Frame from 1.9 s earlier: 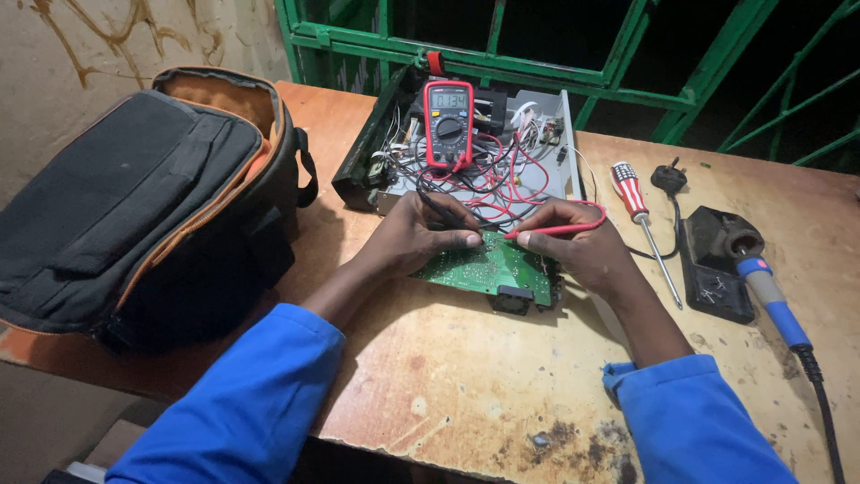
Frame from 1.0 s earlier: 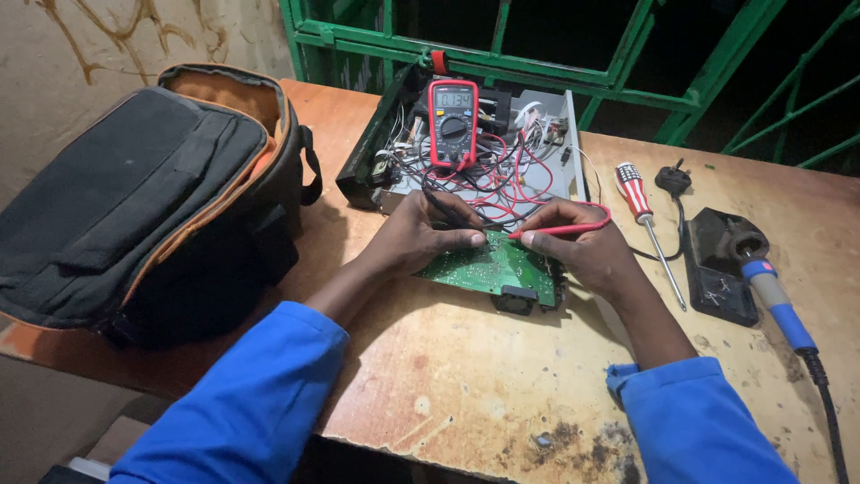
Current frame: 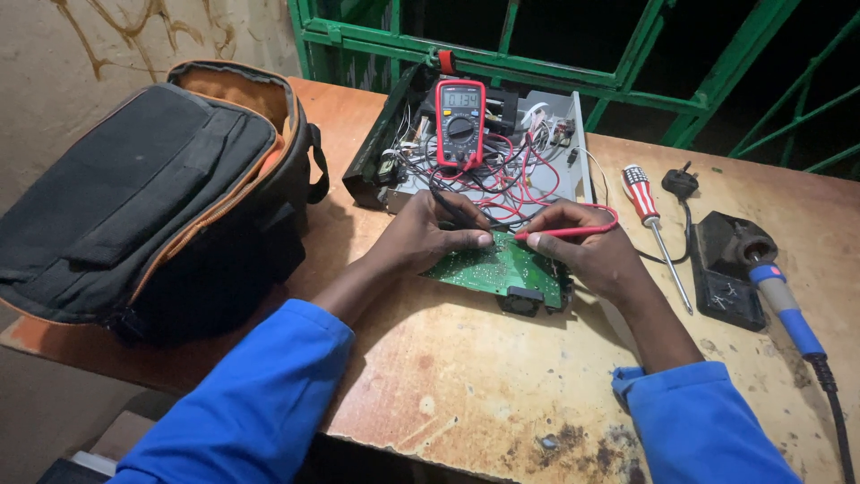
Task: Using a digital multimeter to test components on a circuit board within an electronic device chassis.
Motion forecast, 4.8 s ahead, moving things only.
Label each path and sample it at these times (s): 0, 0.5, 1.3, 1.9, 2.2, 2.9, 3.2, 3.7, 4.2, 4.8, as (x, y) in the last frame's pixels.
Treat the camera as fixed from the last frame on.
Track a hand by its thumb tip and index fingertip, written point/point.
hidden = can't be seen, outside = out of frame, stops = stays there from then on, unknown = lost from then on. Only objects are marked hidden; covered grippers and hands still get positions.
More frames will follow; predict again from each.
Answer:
circuit board: (500, 270) (500, 270) (486, 249) (497, 253) (489, 265) (485, 280) stops
red multimeter probe: (555, 233) (555, 225) (531, 247) (534, 199) (526, 220) (524, 215) (525, 215) (525, 218) (518, 223) (518, 226)
black multimeter probe: (457, 214) (446, 203) (448, 181) (443, 174) (444, 189) (440, 193) (447, 200) stops
left hand: (491, 246)/(491, 230) (484, 239)/(482, 224) (486, 210)/(487, 201) (485, 193)/(485, 189) (478, 212)/(476, 206) (472, 209)/(469, 209) (472, 218)/(467, 220) (473, 216)/(467, 216) (473, 219)/(468, 216) (478, 222)/(474, 217)
right hand: (528, 244)/(528, 230) (531, 227)/(528, 220) (495, 264)/(499, 241) (514, 205)/(506, 201) (502, 206)/(510, 221) (509, 212)/(498, 226) (511, 215)/(498, 234) (509, 214)/(501, 240) (505, 223)/(498, 232) (502, 230)/(495, 235)

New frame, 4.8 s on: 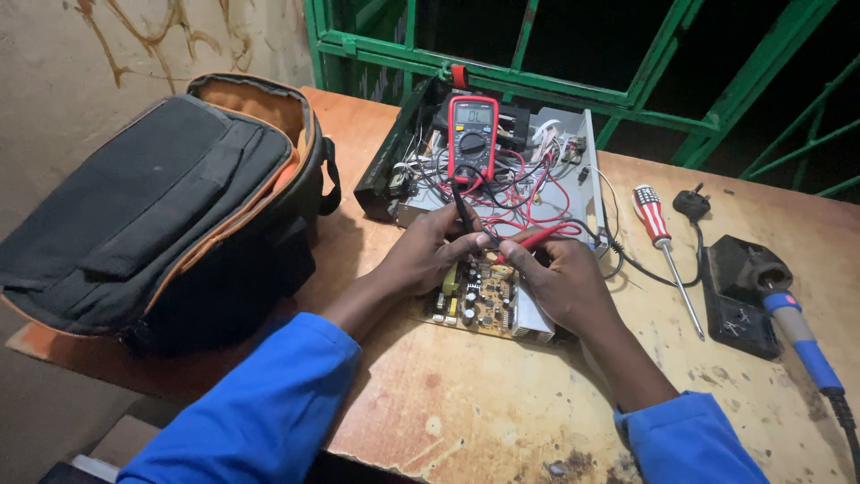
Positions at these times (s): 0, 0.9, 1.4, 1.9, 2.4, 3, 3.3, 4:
black multimeter probe: (464, 215) (465, 217) (462, 215) (461, 214) (462, 219) (461, 219) (454, 220) (476, 255)
left hand: (487, 238)/(483, 233) (488, 244)/(485, 239) (487, 237)/(479, 236) (486, 241)/(479, 236) (486, 239)/(479, 236) (484, 241)/(480, 237) (494, 261)/(488, 245) (500, 297)/(504, 286)

